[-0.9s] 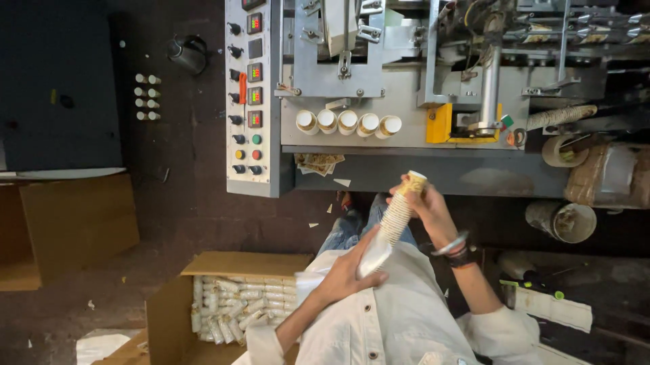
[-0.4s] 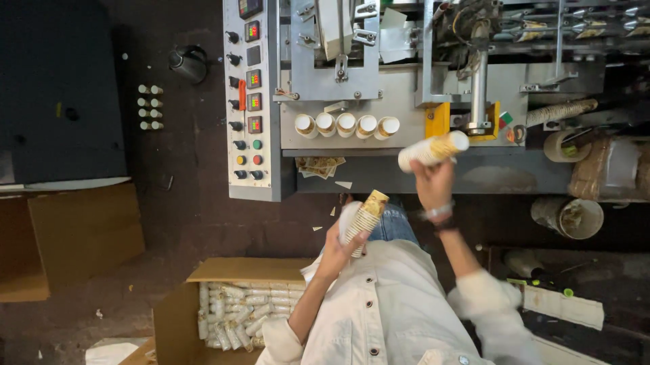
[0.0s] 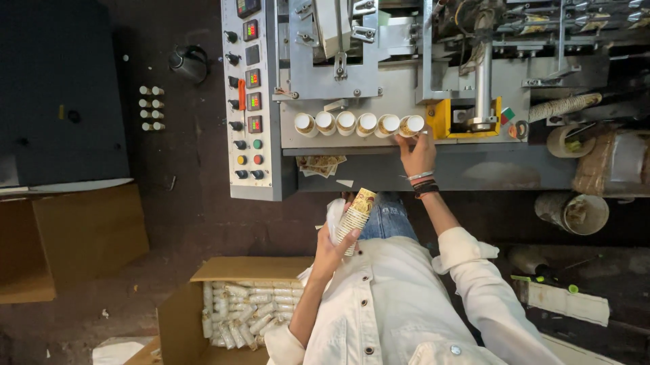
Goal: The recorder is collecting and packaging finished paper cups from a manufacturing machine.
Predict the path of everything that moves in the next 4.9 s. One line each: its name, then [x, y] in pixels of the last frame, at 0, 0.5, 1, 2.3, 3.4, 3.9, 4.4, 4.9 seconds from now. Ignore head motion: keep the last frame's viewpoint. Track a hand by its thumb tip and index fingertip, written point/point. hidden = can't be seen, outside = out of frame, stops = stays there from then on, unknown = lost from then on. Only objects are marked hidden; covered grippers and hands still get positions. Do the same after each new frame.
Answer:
short stack of paper cups: [354, 218] [369, 209] [364, 206] [509, 159] stops
long stack of paper cups: [564, 106] [564, 106] [564, 106] [564, 106] [568, 109] [534, 115] [544, 101] [544, 101]
bundle of plastic sleeves: [336, 216] [349, 198] [341, 199] [410, 183] [439, 180] [430, 185] [443, 179] [411, 187]
left hand: [359, 232]/[350, 207] [371, 216]/[367, 194] [364, 216]/[362, 195] [432, 194]/[431, 193] [459, 188]/[455, 187] [451, 191]/[448, 190] [457, 192]/[443, 173] [436, 217]/[427, 197]
right hand: [396, 137]/[411, 133] [397, 177]/[398, 158] [402, 133]/[435, 104] [504, 160]/[518, 148] [528, 119]/[540, 116] [516, 120]/[526, 114] [576, 128]/[581, 118] [454, 204]/[456, 213]

